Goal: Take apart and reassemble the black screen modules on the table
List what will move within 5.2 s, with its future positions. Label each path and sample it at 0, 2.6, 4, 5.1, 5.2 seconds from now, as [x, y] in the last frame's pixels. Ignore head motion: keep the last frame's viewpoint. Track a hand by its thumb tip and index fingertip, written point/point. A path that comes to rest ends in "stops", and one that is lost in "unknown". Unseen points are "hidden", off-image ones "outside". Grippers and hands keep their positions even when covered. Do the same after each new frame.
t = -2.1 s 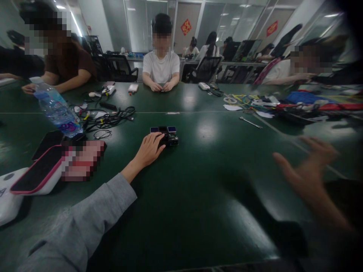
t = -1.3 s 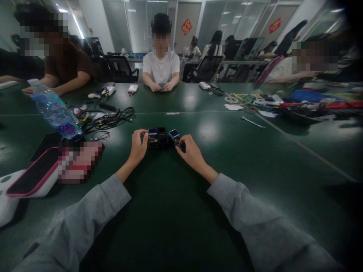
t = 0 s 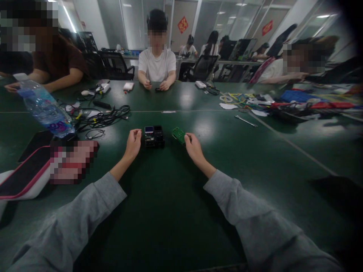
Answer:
green circuit board with screen: [179, 136] [265, 156] [153, 164] stops
black plastic module case: [338, 193] [262, 159] [153, 167] stops
left hand: [139, 131]/[141, 130] [141, 132]/[144, 133] [145, 135]/[146, 135] [146, 138]/[149, 137] [146, 139]/[149, 137]
right hand: [185, 135]/[184, 134] [249, 155]/[252, 150] [170, 144]/[164, 142] [171, 144]/[167, 139] [170, 144]/[167, 139]

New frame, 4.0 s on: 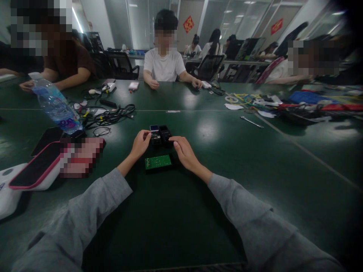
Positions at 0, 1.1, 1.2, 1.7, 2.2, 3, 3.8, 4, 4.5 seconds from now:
green circuit board with screen: [158, 162] [158, 162] [158, 162] [158, 162] [158, 162] [159, 159] [154, 140] [149, 138] [149, 138]
green circuit board with screen: [155, 135] [159, 136] [159, 136] [162, 137] [161, 137] [161, 136] [165, 138] stops
black plastic module case: [158, 165] [158, 165] [158, 165] [158, 165] [158, 165] [158, 163] [153, 145] [149, 142] [149, 142]
left hand: [150, 134]/[151, 133] [151, 137]/[154, 136] [151, 137]/[154, 136] [152, 137]/[156, 137] [151, 136]/[156, 136] [150, 160]/[164, 155] [152, 134]/[160, 132] [146, 127]/[148, 123] [147, 132]/[148, 129]
right hand: [176, 143]/[169, 140] [176, 143]/[173, 138] [176, 143]/[173, 138] [175, 144]/[173, 138] [176, 144]/[173, 138] [174, 149]/[165, 142] [169, 151]/[166, 143] [174, 146]/[171, 138] [172, 147]/[169, 139]

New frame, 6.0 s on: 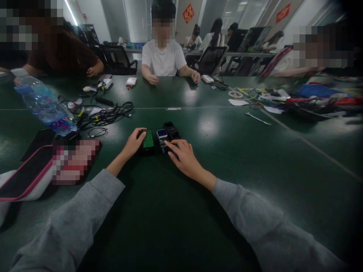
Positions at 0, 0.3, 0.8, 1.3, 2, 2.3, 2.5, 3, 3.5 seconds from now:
black plastic module case: [171, 131] [171, 131] [172, 132] [176, 137] [183, 135] [182, 136] [182, 135] stops
right hand: [170, 153]/[165, 142] [170, 154]/[165, 142] [176, 148]/[174, 138] [181, 145]/[179, 140] [183, 141]/[187, 130] [181, 144]/[181, 132] [184, 142]/[185, 133] [188, 138]/[188, 131] [190, 139]/[190, 131]

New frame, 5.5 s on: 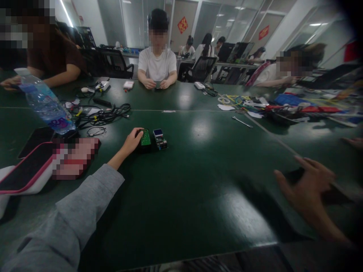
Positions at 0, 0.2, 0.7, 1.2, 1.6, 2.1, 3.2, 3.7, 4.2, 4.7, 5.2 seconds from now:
green circuit board with screen: [159, 138] [159, 138] [164, 141] [169, 139] [171, 139] [171, 140] hidden hidden [276, 159] [169, 139] [167, 139]
black plastic module case: [320, 187] [320, 187] [320, 187] [320, 187] [320, 187] [320, 187] [320, 187] [320, 187] [275, 165] [168, 142] [166, 142]
right hand: [266, 168]/[284, 150] [205, 154]/[206, 140] [167, 152]/[165, 145] [175, 142]/[174, 139] [172, 144]/[175, 138] [180, 139]/[177, 137] unknown

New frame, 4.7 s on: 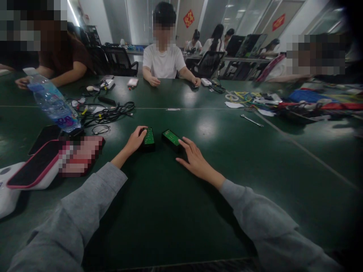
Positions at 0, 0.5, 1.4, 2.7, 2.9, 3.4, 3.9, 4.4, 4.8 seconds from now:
green circuit board with screen: [149, 137] [149, 137] [149, 137] [149, 137] [151, 137] [160, 141] stops
black plastic module case: [149, 141] [149, 141] [149, 141] [149, 141] [151, 141] [160, 144] stops
left hand: [146, 130]/[147, 128] [146, 130]/[148, 128] [146, 130]/[147, 128] [146, 130]/[148, 128] [148, 130]/[150, 128] [157, 132]/[157, 131] [159, 135]/[159, 132] stops
right hand: [179, 158]/[180, 140] [181, 157]/[179, 141] [180, 157]/[179, 141] [181, 158]/[180, 143] [181, 158]/[180, 143] [176, 162]/[174, 146] [177, 164]/[173, 148] stops

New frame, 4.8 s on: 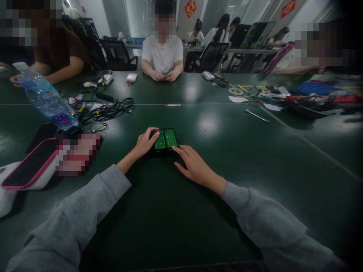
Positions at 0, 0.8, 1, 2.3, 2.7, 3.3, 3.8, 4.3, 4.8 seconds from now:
green circuit board with screen: [160, 140] [160, 140] [160, 140] [160, 140] [163, 139] [166, 131] stops
green circuit board with screen: [171, 138] [171, 138] [171, 138] [171, 138] [171, 138] [174, 132] stops
black plastic module case: [171, 141] [171, 141] [171, 141] [171, 141] [171, 141] [175, 135] stops
black plastic module case: [160, 143] [160, 143] [160, 143] [160, 143] [163, 142] [166, 134] stops
left hand: [158, 132]/[159, 130] [158, 132]/[159, 130] [158, 132]/[159, 130] [129, 131]/[128, 126] unknown
right hand: [176, 164]/[172, 147] [177, 164]/[173, 148] [177, 164]/[173, 148] [220, 131]/[216, 128] [183, 130]/[178, 125] [180, 127]/[178, 121] [173, 131]/[176, 122] [170, 133]/[175, 123] [168, 143]/[174, 123]

